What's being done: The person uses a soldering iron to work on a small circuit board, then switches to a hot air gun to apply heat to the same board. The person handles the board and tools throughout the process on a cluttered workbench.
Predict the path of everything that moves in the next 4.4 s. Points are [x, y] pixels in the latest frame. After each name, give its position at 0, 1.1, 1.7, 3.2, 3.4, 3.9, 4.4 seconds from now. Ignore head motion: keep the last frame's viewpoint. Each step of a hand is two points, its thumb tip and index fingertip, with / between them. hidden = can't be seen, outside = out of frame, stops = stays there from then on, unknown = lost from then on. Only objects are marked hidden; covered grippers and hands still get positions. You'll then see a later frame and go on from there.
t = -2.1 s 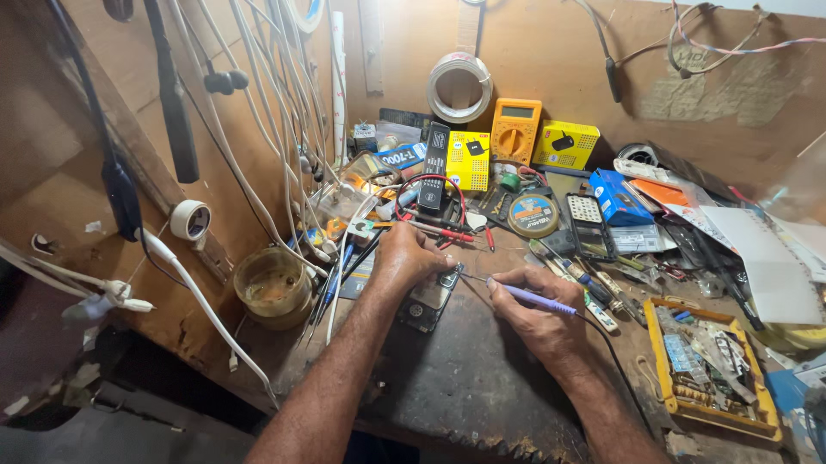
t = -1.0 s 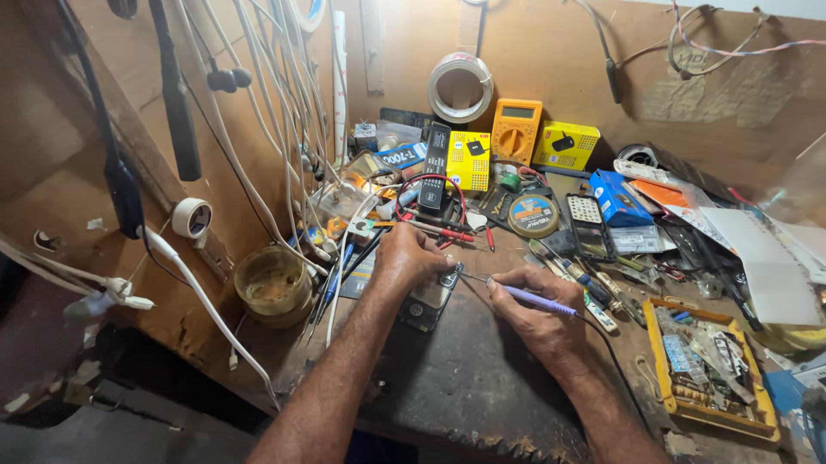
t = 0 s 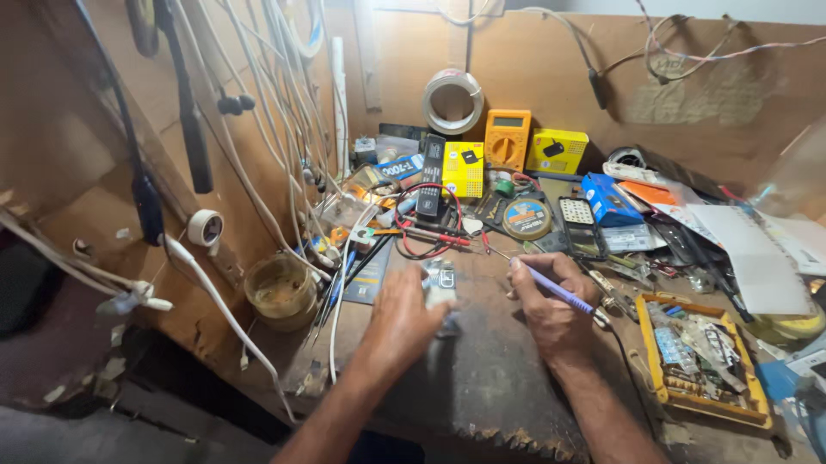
purple soldering iron: [552, 287] [529, 284] [497, 275] [492, 280] stops
small phone circuit board: [441, 296] [454, 269] [458, 266] stops
left hand: [453, 302]/[424, 275] [426, 291]/[412, 241] [421, 263]/[415, 265] stops
right hand: [514, 264]/[519, 260] [507, 261]/[506, 238] [471, 274]/[468, 269] [466, 282]/[464, 275] stops

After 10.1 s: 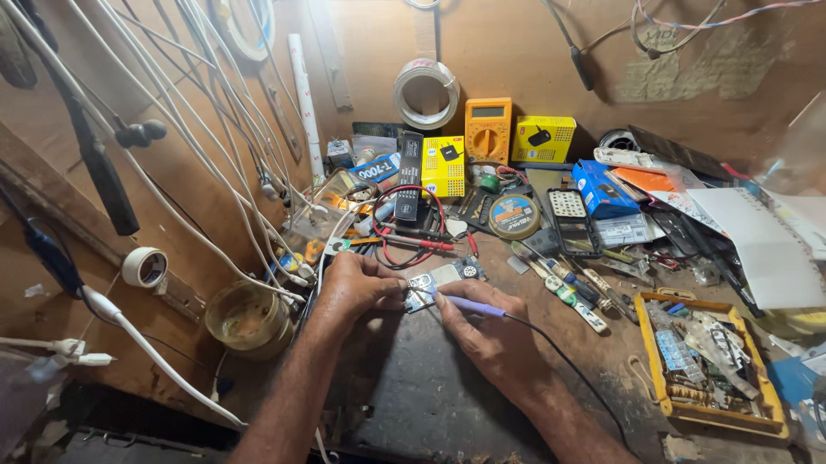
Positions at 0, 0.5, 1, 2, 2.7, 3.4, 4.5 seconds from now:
purple soldering iron: [470, 304] [471, 303] [497, 295] [564, 286] [560, 283] [568, 285] [489, 305]
small phone circuit board: [441, 282] [442, 282] [440, 282] [400, 301] [407, 299] [407, 297] [424, 292]
left hand: [403, 285]/[400, 283] [403, 285]/[399, 282] [404, 284]/[401, 281] [473, 299]/[468, 272] [499, 312]/[481, 290] [496, 311]/[481, 286] [391, 289]/[382, 272]
right hand: [441, 309]/[439, 299] [437, 308]/[437, 298] [458, 294]/[455, 282] [534, 268]/[539, 273] [529, 268]/[535, 273] [537, 268]/[540, 271] [450, 299]/[451, 290]

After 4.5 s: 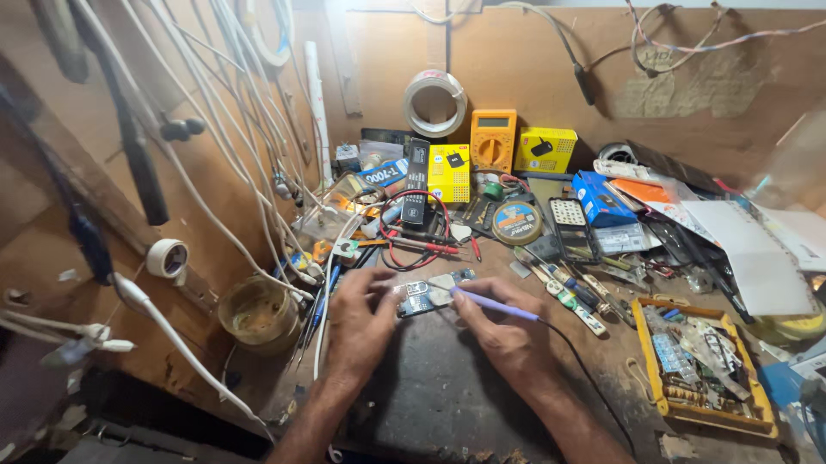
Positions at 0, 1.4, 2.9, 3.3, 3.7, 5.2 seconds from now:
purple soldering iron: [497, 305] [476, 309] [475, 315] stops
left hand: [401, 289]/[393, 272] [403, 288]/[398, 290] stops
right hand: [460, 299]/[460, 291] [445, 303]/[442, 300] [441, 312]/[440, 305] stops

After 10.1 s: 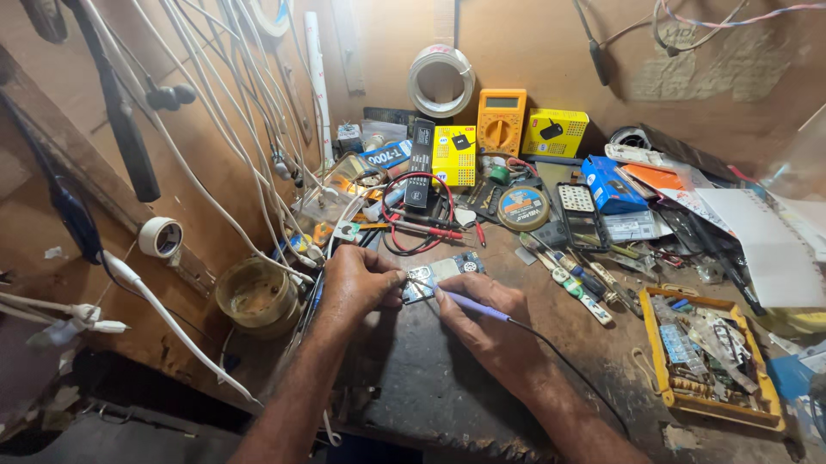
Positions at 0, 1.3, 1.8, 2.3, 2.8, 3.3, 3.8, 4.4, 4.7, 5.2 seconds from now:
purple soldering iron: [475, 305] [475, 306] [475, 307] [473, 307] [474, 308] [472, 308] [473, 311] [500, 301] [543, 295] [572, 297]
small phone circuit board: [440, 276] [442, 277] [440, 277] [440, 276] [440, 276] [440, 277] [440, 278] [433, 281] [455, 273] [462, 277]
left hand: [402, 275]/[398, 275] [402, 275]/[396, 275] [403, 275]/[397, 276] [402, 275]/[398, 276] [403, 275]/[398, 276] [403, 276]/[397, 277] [402, 275]/[396, 276] [395, 261]/[392, 256] [455, 283]/[432, 253] [468, 285]/[450, 271]
right hand: [441, 302]/[441, 293] [441, 300]/[441, 292] [439, 301]/[439, 293] [440, 301]/[440, 294] [440, 301]/[440, 292] [441, 303]/[441, 294] [439, 303]/[439, 295] [466, 282]/[470, 270] [510, 277]/[519, 265] [540, 268]/[547, 262]

